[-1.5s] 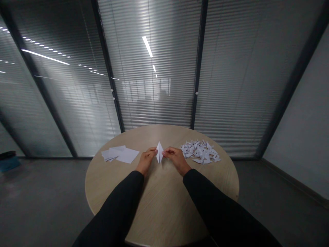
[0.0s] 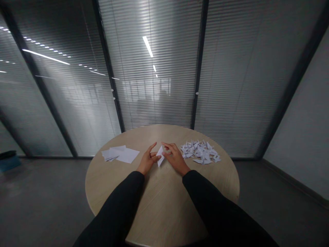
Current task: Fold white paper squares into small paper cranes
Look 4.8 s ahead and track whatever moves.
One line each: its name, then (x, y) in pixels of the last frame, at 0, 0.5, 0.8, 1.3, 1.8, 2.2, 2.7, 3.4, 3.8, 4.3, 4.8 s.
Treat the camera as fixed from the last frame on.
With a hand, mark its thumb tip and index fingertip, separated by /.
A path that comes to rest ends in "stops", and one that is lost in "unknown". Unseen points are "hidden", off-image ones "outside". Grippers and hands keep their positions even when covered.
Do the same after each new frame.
partly folded white paper crane: (160, 156) (159, 154) (157, 152) (155, 151) (155, 151) (155, 152) (158, 153) (159, 152) (160, 151) (161, 148) (164, 151)
left hand: (163, 156)/(156, 143) (161, 156)/(156, 144) (159, 155)/(155, 144) (156, 149)/(157, 148) (156, 149)/(158, 150) (157, 150)/(157, 150) (160, 152)/(160, 150) (160, 152)/(159, 155) (161, 152)/(160, 154) (164, 155)/(163, 157) (167, 158)/(165, 161)
right hand: (164, 153)/(162, 143) (163, 153)/(160, 147) (161, 154)/(159, 153) (159, 158)/(158, 158) (159, 161)/(158, 160) (159, 159)/(159, 158) (161, 154)/(161, 155) (162, 153)/(163, 156) (162, 152)/(163, 154) (162, 151)/(162, 151) (163, 152)/(167, 157)

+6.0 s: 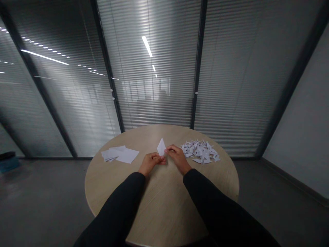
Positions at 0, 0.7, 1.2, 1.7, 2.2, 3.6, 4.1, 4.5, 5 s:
partly folded white paper crane: (161, 148) (157, 149) (155, 151) (156, 151) (157, 152) stops
left hand: (165, 157)/(163, 159) (159, 151)/(158, 153) (160, 151)/(158, 150) (156, 149)/(154, 153) (160, 152)/(160, 153) (160, 151)/(161, 155) (160, 151)/(160, 155) (159, 150)/(158, 156) (159, 150)/(157, 157)
right hand: (166, 150)/(166, 152) (161, 155)/(162, 158) (162, 155)/(164, 159) (165, 152)/(165, 156) (163, 152)/(160, 146) (163, 151)/(160, 151) stops

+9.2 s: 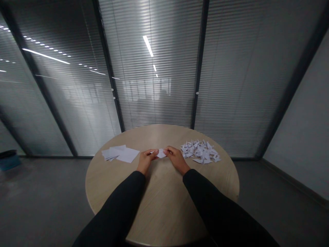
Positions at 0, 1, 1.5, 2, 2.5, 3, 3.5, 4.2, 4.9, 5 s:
partly folded white paper crane: (160, 153) (166, 163) (161, 155) (159, 154) stops
left hand: (159, 150)/(160, 152) (167, 162)/(166, 154) (161, 154)/(160, 151) (161, 153)/(159, 152) (161, 152)/(161, 153) (159, 151)/(158, 152) stops
right hand: (164, 151)/(164, 155) (163, 153)/(160, 150) (163, 152)/(161, 147) (163, 152)/(159, 149) (163, 151)/(161, 151) (163, 152)/(160, 151) (163, 153)/(157, 152) (161, 152)/(161, 154) stops

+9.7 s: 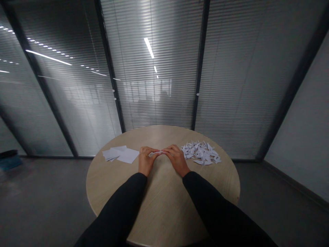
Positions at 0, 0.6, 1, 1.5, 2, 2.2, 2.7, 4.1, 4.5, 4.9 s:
left hand: (160, 153)/(159, 152) (160, 153)/(159, 152) (162, 152)/(160, 154) (158, 151)/(158, 151) (157, 150)/(158, 152) (158, 151)/(158, 151) (166, 160)/(165, 147) (164, 155)/(164, 154) stops
right hand: (164, 151)/(160, 151) (164, 152)/(160, 151) (164, 152)/(161, 153) (165, 151)/(164, 151) (166, 151)/(163, 153) (167, 151)/(165, 153) (167, 153)/(167, 154) (165, 153)/(162, 151) stops

